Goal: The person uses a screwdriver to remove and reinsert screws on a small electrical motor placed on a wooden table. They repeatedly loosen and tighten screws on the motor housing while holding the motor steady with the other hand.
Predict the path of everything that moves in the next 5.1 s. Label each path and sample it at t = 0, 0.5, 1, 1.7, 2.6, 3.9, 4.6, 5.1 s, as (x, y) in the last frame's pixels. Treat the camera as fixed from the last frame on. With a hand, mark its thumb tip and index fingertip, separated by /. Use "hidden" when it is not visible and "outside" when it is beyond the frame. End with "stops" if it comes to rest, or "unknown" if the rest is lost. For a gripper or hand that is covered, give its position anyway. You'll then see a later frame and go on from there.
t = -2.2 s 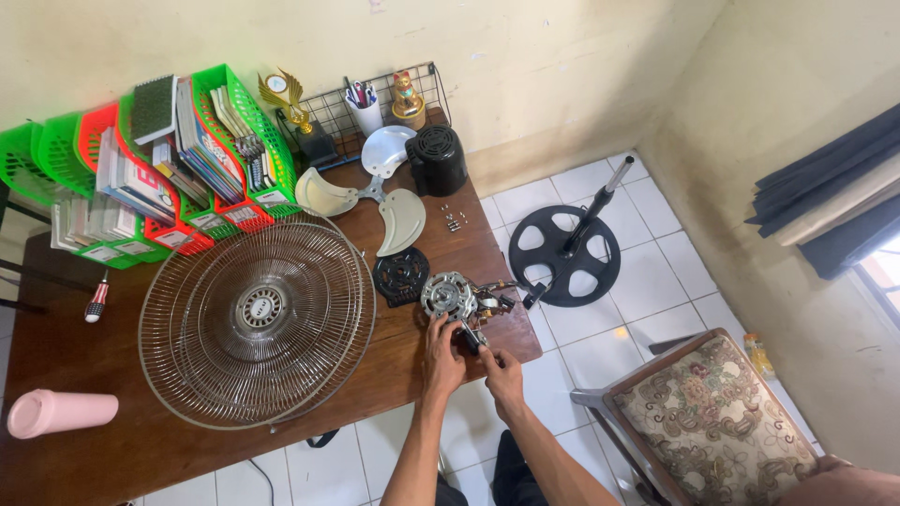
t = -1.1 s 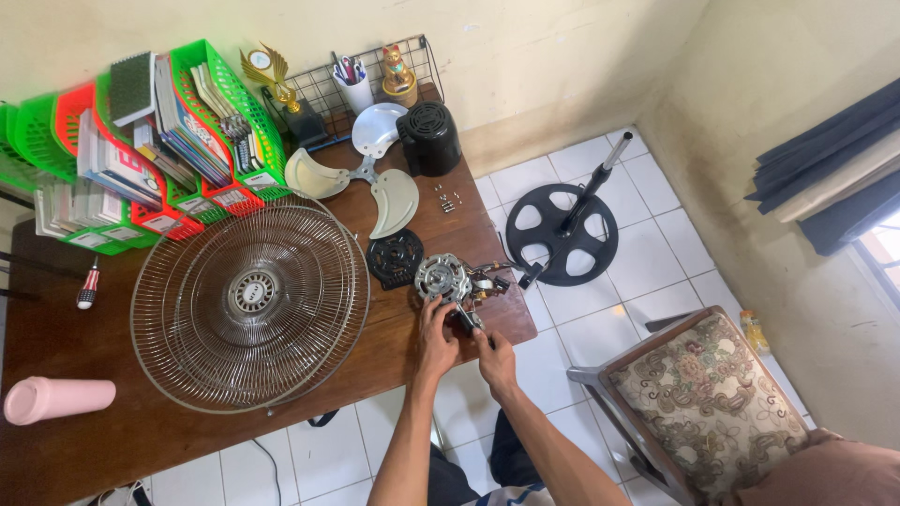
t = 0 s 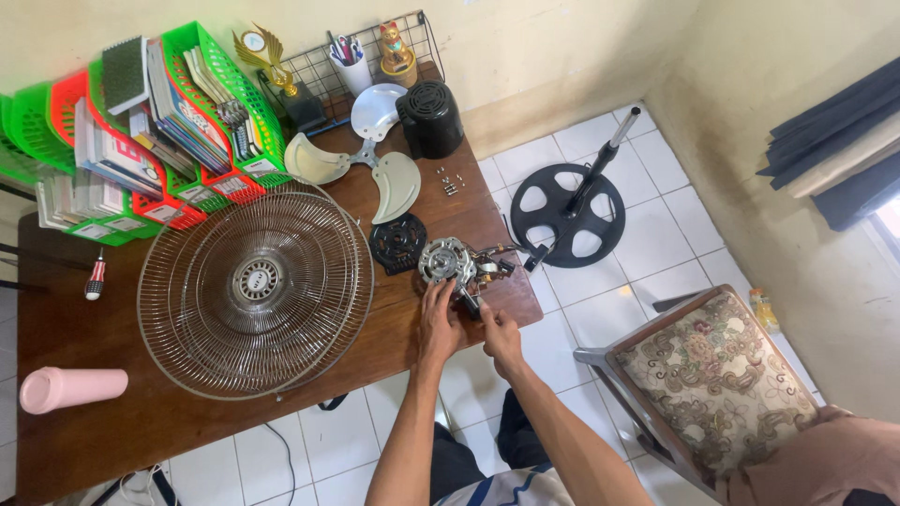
black-handled screwdriver: (474, 305) (476, 306) (473, 305) (481, 312) (485, 316) (478, 305) (445, 318) (411, 326)
small metal screw: hidden hidden hidden hidden hidden (434, 276) (406, 319) (382, 346)
left hand: (450, 321)/(453, 280) (451, 318)/(450, 279) (451, 322)/(451, 280) (463, 325)/(458, 288) (468, 319)/(462, 292) (431, 283)/(415, 268) (402, 328)/(385, 304) (383, 359)/(360, 336)
right hand: (486, 310)/(483, 324) (477, 316)/(485, 321) (484, 308)/(476, 326) (475, 319)/(484, 316) (481, 319)/(486, 317) (470, 318)/(476, 302) (421, 340)/(422, 323) (390, 345)/(388, 337)

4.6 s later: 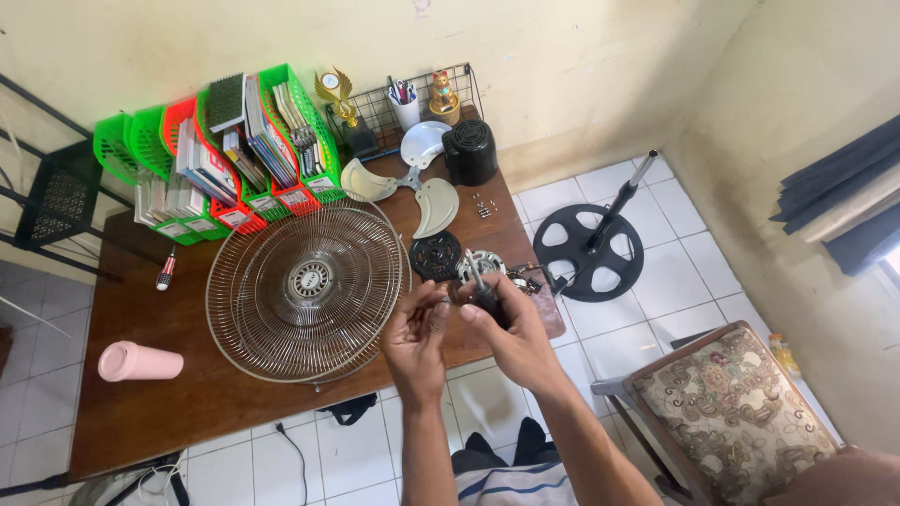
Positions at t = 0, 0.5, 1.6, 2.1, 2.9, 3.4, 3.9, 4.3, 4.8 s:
black-handled screwdriver: (487, 294) (457, 299) (494, 274) (539, 263) (559, 256) (557, 256) (575, 258) (571, 268) (579, 276)
small metal screw: (449, 299) (433, 313) (477, 286) (513, 270) (534, 261) (525, 260) (528, 266) (528, 276) (539, 278)
left hand: (445, 307)/(431, 286) (433, 324)/(418, 299) (472, 299)/(471, 283) (514, 278)/(508, 269) (541, 267)/(534, 251) (527, 269)/(515, 259) (523, 274)/(515, 263) (515, 279)/(519, 273) (526, 274)/(543, 279)
right hand: (465, 310)/(466, 298) (438, 314)/(436, 308) (486, 290)/(484, 308) (523, 272)/(512, 277) (545, 264)/(532, 263) (542, 265)/(529, 261) (554, 265)/(545, 258) (542, 285)/(538, 271) (557, 292)/(552, 276)

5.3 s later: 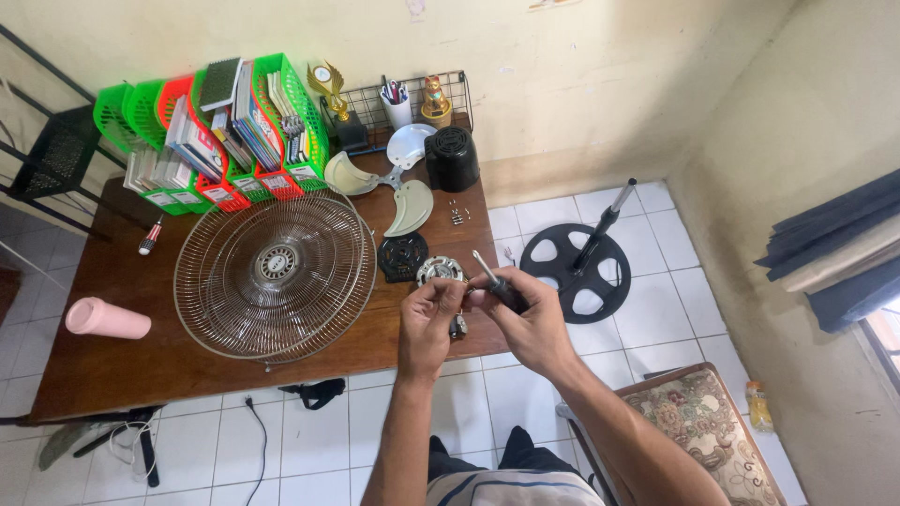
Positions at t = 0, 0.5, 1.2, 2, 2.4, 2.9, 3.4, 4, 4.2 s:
black-handled screwdriver: (499, 285) (500, 273) (488, 264) (447, 274) (455, 276) (485, 251) (496, 241) (510, 240) (506, 239)
small metal screw: (467, 290) (473, 288) (462, 279) (415, 270) (427, 273) (452, 252) (467, 241) (487, 242) (484, 246)
left hand: (457, 291)/(470, 294) (470, 300)/(466, 287) (457, 285)/(456, 280) (405, 271)/(413, 271) (421, 274)/(431, 275) (445, 253)/(455, 253) (462, 241)/(470, 237) (485, 245)/(482, 240) (482, 246)/(482, 244)
right hand: (479, 297)/(473, 287) (486, 289)/(475, 289) (476, 275)/(471, 292) (416, 277)/(414, 266) (431, 278)/(428, 277) (459, 258)/(456, 246) (471, 248)/(472, 239) (488, 246)/(490, 238) (484, 248)/(486, 239)

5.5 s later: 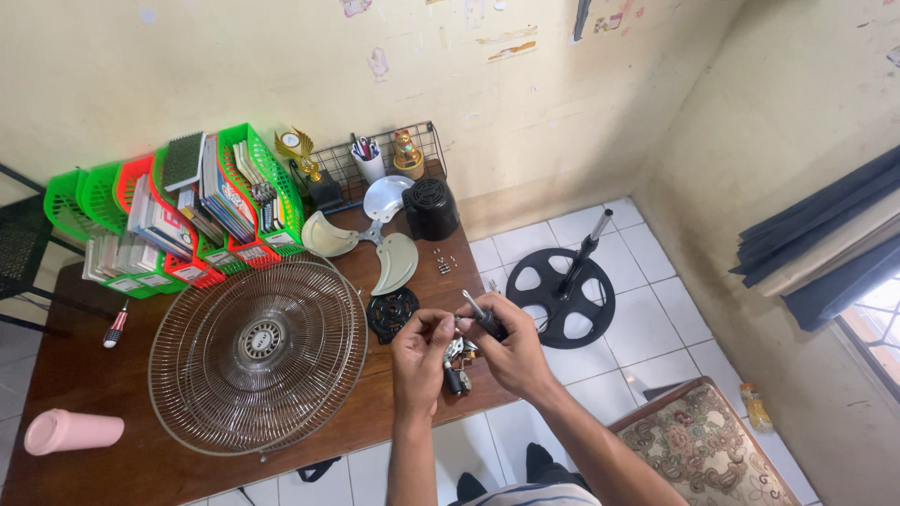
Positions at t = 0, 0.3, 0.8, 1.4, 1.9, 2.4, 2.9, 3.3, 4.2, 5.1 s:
black-handled screwdriver: (484, 316) (483, 320) (484, 323) (484, 317) (481, 323) (476, 323) (458, 336) (465, 361) (487, 349) (508, 304)
small metal screw: (456, 319) (458, 320) (453, 315) (448, 319) (444, 321) (439, 325) (431, 346) (427, 360) (452, 356) (479, 313)
left hand: (448, 320)/(454, 319) (453, 321)/(458, 319) (445, 315)/(457, 317) (441, 312)/(455, 317) (435, 315)/(448, 324) (432, 326)/(435, 327) (430, 354)/(428, 344) (426, 366)/(425, 357) (454, 357)/(446, 347) (457, 332)/(445, 316)
right hand: (461, 325)/(463, 318) (464, 326)/(466, 315) (461, 327)/(462, 311) (451, 328)/(459, 309) (451, 331)/(457, 315) (447, 329)/(441, 323) (441, 341)/(434, 349) (471, 345)/(451, 352) (456, 360)/(461, 351) (484, 311)/(481, 312)

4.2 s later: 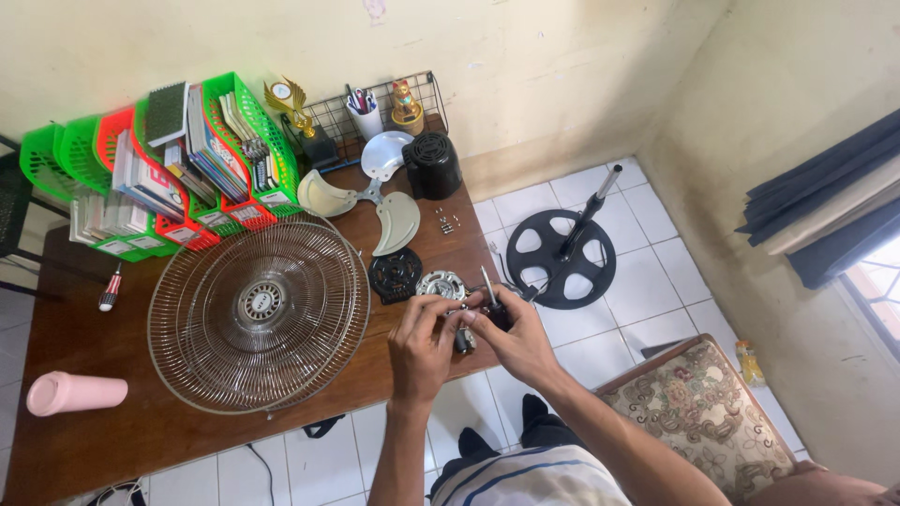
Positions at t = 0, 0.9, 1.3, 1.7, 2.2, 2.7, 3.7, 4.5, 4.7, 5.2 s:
black-handled screwdriver: (496, 305) (516, 261) (491, 243) (471, 237) (464, 232) (464, 235) (533, 265) (556, 284) (555, 288) (531, 317)
small metal screw: (461, 312) (486, 270) hidden hidden hidden hidden hidden hidden hidden hidden
left hand: (464, 314)/(455, 304) (465, 289)/(452, 273) (446, 280)/(434, 267) (452, 289)/(432, 265) (451, 290)/(412, 265) (451, 294)/(416, 269) (466, 290)/(423, 260) (492, 314)/(445, 275) (487, 327)/(440, 285) (449, 348)/(406, 303)
right hand: (465, 316)/(469, 308) (492, 268)/(488, 269) (474, 247)/(476, 246) (463, 242)/(464, 237) (459, 236)/(463, 235) (460, 241)/(462, 233) (527, 270)/(529, 248) (545, 287)/(545, 260) (543, 293)/(543, 266) (519, 321)/(519, 292)

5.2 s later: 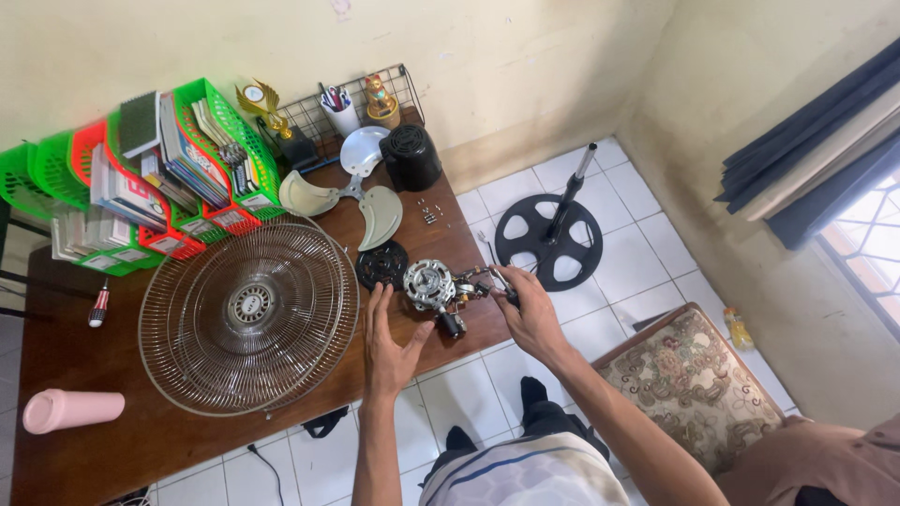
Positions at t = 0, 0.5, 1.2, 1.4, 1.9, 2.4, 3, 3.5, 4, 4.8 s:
black-handled screwdriver: (506, 290) (476, 332) (449, 329) (448, 327) (445, 327) (444, 322) (446, 323) (443, 322) (444, 328) (438, 322)
left hand: (431, 324)/(388, 286) (404, 349)/(374, 314) (417, 323)/(410, 300) (423, 321)/(422, 292) (421, 303)/(415, 287) (424, 300)/(414, 287) (424, 299)/(415, 286) (424, 300)/(415, 287) (423, 295)/(394, 272) (422, 295)/(395, 271)
right hand: (496, 294)/(494, 267) (461, 332)/(463, 308) (448, 339)/(451, 323) (448, 339)/(456, 326) (446, 336)/(452, 329) (445, 333)/(452, 328) (447, 333)/(453, 328) (446, 332)/(453, 327) (456, 324)/(449, 334) (447, 324)/(438, 342)

